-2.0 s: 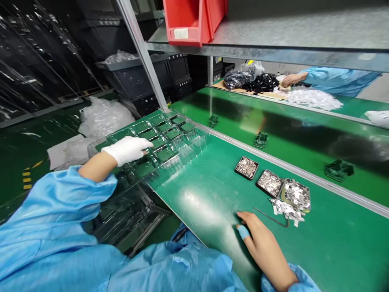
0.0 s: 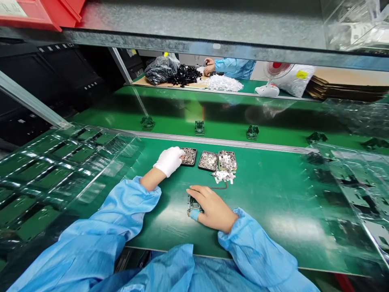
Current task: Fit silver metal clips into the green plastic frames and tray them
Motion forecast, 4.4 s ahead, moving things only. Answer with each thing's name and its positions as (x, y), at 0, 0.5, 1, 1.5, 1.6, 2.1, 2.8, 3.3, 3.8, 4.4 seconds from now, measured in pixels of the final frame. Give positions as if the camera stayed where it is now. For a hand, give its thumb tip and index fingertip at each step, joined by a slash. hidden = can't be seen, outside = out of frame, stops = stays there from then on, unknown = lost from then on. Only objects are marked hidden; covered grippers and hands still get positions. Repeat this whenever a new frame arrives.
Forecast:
silver metal clip: hidden hidden hidden hidden hidden (198, 194) (204, 187) (204, 186) hidden hidden
left hand: (183, 156)/(181, 159) (184, 157)/(183, 160) (185, 157)/(184, 159) (184, 154)/(184, 158) (185, 156)/(183, 159) (200, 187)/(194, 194) (198, 215)/(196, 188) (196, 207)/(194, 184) (195, 205)/(195, 190) (197, 207)/(196, 191)
right hand: (197, 212)/(186, 192) (201, 211)/(187, 191) (200, 211)/(187, 191) (199, 210)/(188, 189) (198, 208)/(188, 188) (203, 196)/(197, 195) (213, 185)/(211, 188) (211, 186)/(208, 188) (201, 197)/(198, 199) (201, 197)/(198, 198)

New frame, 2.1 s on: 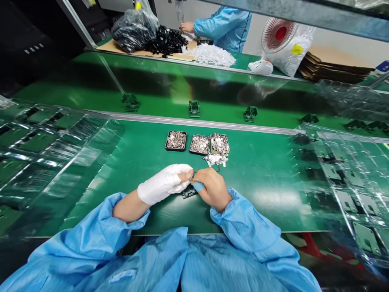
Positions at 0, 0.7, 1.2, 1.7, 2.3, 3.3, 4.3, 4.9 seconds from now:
green plastic frame: (189, 191) (188, 186) (186, 182) (184, 185) (185, 186) (182, 186) (186, 183) (186, 194)
silver metal clip: (191, 179) (197, 172) (197, 171) hidden hidden hidden hidden hidden
left hand: (193, 173)/(187, 180) (191, 200)/(188, 173) (189, 192)/(185, 169) (188, 190)/(187, 175) (190, 192)/(189, 177) (185, 181)/(188, 176) (190, 188)/(189, 174) (186, 182)/(186, 181)
right hand: (196, 181)/(189, 181) (206, 170)/(203, 172) (204, 171)/(201, 173) (194, 182)/(190, 184) (194, 182)/(191, 184) (190, 183)/(188, 184) (197, 183)/(190, 178) (194, 187)/(186, 183)

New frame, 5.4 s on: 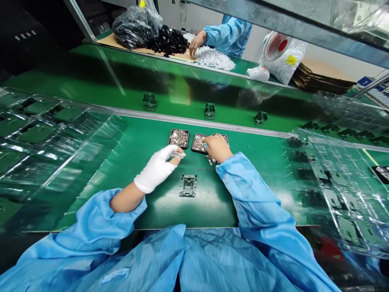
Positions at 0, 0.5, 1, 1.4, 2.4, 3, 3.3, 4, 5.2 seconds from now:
green plastic frame: (188, 186) (188, 186) (188, 186) (188, 186) (188, 186) (188, 186) (187, 186) (182, 181) (186, 190)
silver metal clip: hidden hidden hidden (184, 164) (187, 170) (188, 173) (195, 170) hidden hidden
left hand: (182, 159)/(182, 156) (181, 160)/(182, 161) (183, 161)/(184, 163) (184, 164)/(185, 165) (185, 168)/(183, 173) (186, 172)/(185, 176) (190, 197)/(190, 174) (187, 186)/(186, 172) (185, 175)/(185, 179)
right hand: (208, 147)/(203, 148) (209, 145)/(204, 143) (204, 144)/(201, 145) (183, 168)/(186, 168) (189, 170)/(186, 172) (189, 174)/(190, 176) (199, 170)/(199, 172) (192, 176)/(190, 178) (193, 179)/(187, 178)

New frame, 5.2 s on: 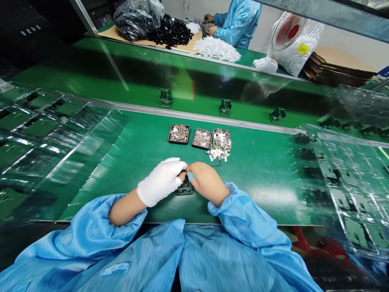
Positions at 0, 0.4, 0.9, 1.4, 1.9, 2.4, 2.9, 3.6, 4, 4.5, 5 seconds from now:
green plastic frame: (185, 185) (185, 173) (181, 173) (181, 174) (181, 175) (180, 174) (180, 173) (181, 170) (185, 171) (189, 176) (189, 177)
dark L-shaped hex key: hidden hidden (190, 166) (190, 163) (194, 162) hidden hidden hidden hidden (212, 165) (212, 165)
silver metal clip: hidden hidden hidden hidden hidden hidden hidden hidden hidden (210, 152) (203, 156)
left hand: (184, 170)/(184, 174) (183, 180)/(182, 162) (178, 180)/(178, 164) (178, 181)/(177, 165) (178, 182)/(177, 165) (178, 181)/(178, 165) (179, 181)/(177, 165) (180, 178)/(176, 158) (186, 181)/(186, 160) (183, 174)/(184, 156) (194, 163)/(191, 171)
right hand: (192, 175)/(187, 173) (204, 165)/(200, 164) (202, 176)/(194, 174) (200, 176)/(193, 175) (201, 182)/(193, 181) (201, 181)/(192, 179) (200, 179)/(192, 178) (194, 169)/(194, 169) (199, 173)/(194, 170) (215, 159)/(208, 157) (195, 168)/(189, 168)

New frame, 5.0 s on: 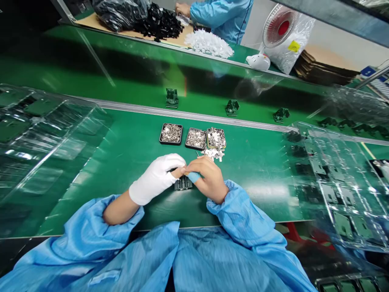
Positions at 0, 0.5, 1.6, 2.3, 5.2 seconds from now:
silver metal clip: (197, 158) (188, 166) hidden hidden hidden
left hand: (188, 167)/(185, 174) (178, 168)/(179, 165) (184, 169)/(185, 170) (161, 160)/(160, 151) unknown
right hand: (188, 171)/(182, 172) (193, 166)/(190, 168) (188, 172)/(185, 172) (189, 195)/(184, 166) (189, 174)/(184, 168)

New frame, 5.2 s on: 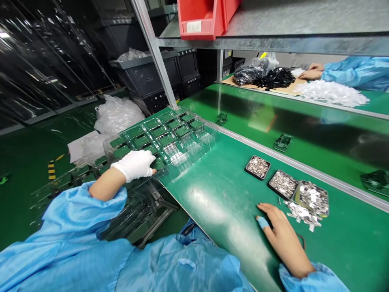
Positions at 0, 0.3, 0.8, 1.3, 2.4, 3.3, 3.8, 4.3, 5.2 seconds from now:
green plastic frame: hidden (158, 161) (216, 197) (255, 216) (261, 223) (261, 223) (251, 217) (254, 221) (256, 222)
silver metal clip: hidden hidden hidden hidden (265, 181) (277, 224) (267, 216) hidden hidden
right hand: (261, 218)/(257, 207) (260, 217)/(256, 208) (251, 227)/(250, 204) (250, 225)/(254, 199) (272, 221)/(270, 203) (280, 222)/(278, 222) (271, 219)/(269, 221) (268, 226)/(264, 226) (267, 224)/(264, 224)

